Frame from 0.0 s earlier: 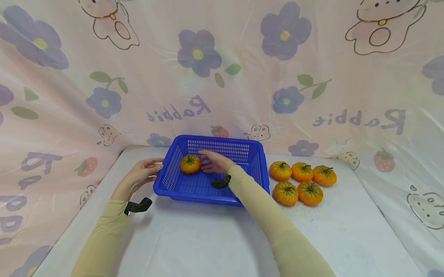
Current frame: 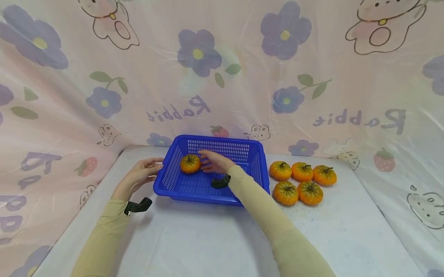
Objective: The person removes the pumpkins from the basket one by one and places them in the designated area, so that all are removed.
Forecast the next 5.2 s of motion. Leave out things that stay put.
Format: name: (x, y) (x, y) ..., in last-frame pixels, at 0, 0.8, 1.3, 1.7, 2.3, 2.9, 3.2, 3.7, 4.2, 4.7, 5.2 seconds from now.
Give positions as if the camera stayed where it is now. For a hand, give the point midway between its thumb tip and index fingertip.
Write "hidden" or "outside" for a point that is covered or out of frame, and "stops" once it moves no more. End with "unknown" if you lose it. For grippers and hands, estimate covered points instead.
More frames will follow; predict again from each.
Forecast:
small orange pumpkin: (190, 164) (189, 167) (187, 171) (187, 173) (187, 166) (200, 147) (209, 140) (226, 135) (242, 141) (263, 146) (286, 152)
right hand: (201, 155) (197, 163) (195, 168) (194, 170) (195, 163) (207, 145) (217, 137) (236, 131) (252, 138) (274, 143) (300, 150)

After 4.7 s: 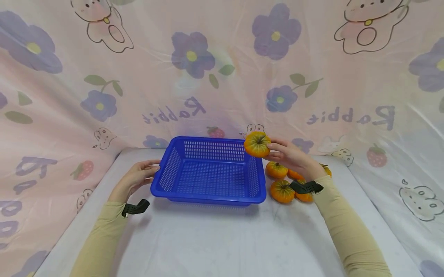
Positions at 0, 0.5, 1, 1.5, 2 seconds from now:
small orange pumpkin: (257, 145) (280, 150) (317, 168) (331, 185) (332, 192)
right hand: (269, 142) (295, 149) (331, 167) (348, 186) (345, 193)

